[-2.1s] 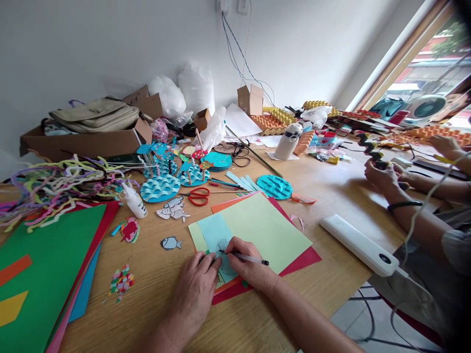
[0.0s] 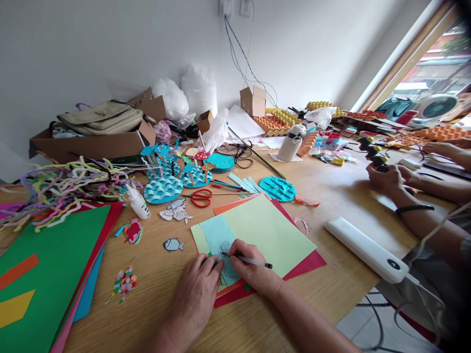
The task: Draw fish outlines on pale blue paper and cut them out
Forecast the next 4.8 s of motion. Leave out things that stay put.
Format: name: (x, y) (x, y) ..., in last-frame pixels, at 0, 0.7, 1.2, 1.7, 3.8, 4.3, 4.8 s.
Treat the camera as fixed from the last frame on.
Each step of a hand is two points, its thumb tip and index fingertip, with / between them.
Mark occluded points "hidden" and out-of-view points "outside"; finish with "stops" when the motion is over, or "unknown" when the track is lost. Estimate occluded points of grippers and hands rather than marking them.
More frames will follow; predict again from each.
pen with black tip and end cap: (248, 260) (248, 260) (247, 260) (265, 263) (266, 280) (260, 281) (257, 283)
right hand: (234, 258)/(231, 259) (234, 258)/(232, 258) (234, 258)/(231, 259) (248, 261)/(245, 261) (248, 275)/(246, 280) (243, 276)/(240, 279) (243, 278)/(238, 278)

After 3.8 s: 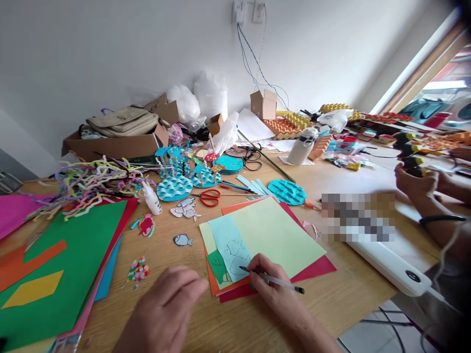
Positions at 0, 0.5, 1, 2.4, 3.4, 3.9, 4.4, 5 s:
pen with black tip and end cap: (272, 279) (266, 280) (263, 282) (267, 284) (265, 284) (264, 283) (261, 283) (267, 282)

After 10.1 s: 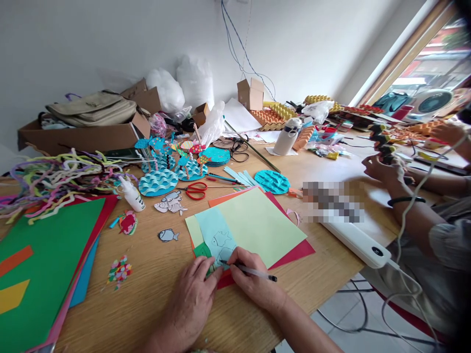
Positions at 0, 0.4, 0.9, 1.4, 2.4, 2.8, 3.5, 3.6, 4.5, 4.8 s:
pen with black tip and end cap: (249, 270) (248, 270) (249, 270) (249, 270) (249, 270) (249, 270) (255, 268) (260, 269) (259, 253) (253, 245)
left hand: (205, 280)/(223, 268) (206, 281)/(223, 267) (205, 281)/(223, 268) (204, 282)/(222, 268) (205, 281)/(222, 268) (205, 281)/(222, 269) (206, 281)/(224, 268) (206, 282)/(224, 268) (201, 256)/(204, 245) (201, 278)/(217, 276)
right hand: (235, 269)/(231, 269) (235, 268)/(231, 269) (235, 268)/(231, 269) (235, 268)/(231, 269) (235, 268)/(230, 269) (235, 269)/(231, 269) (237, 262)/(236, 266) (241, 260)/(239, 264) (250, 247)/(241, 239) (253, 236)/(236, 231)

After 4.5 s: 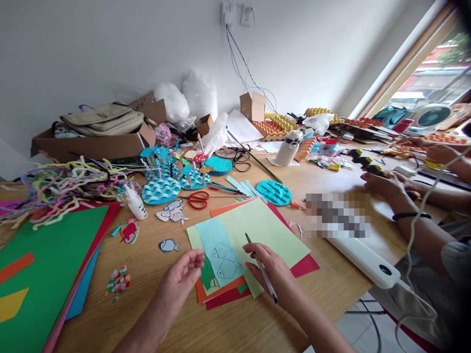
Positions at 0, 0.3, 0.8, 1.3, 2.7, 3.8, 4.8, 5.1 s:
pen with black tip and end cap: (261, 268) (252, 259) (239, 230) (240, 236) (242, 237) (215, 232) stops
small pale blue fish cutout: (169, 245) (169, 245) (169, 245) (169, 245) (169, 245) (164, 247) (168, 214) (171, 214)
left hand: (202, 269)/(206, 258) (202, 293)/(218, 291) (191, 295)/(211, 285) (190, 292)/(210, 286) (138, 287)/(153, 271) (185, 301)/(203, 292) (184, 291)/(197, 294) (185, 291)/(197, 294)
right hand: (253, 261)/(243, 252) (255, 249)/(238, 243) (247, 234)/(235, 221) (244, 236)/(235, 223) (246, 230)/(240, 228) (168, 252)/(168, 240) (173, 211)/(170, 208) (177, 220)/(175, 211)

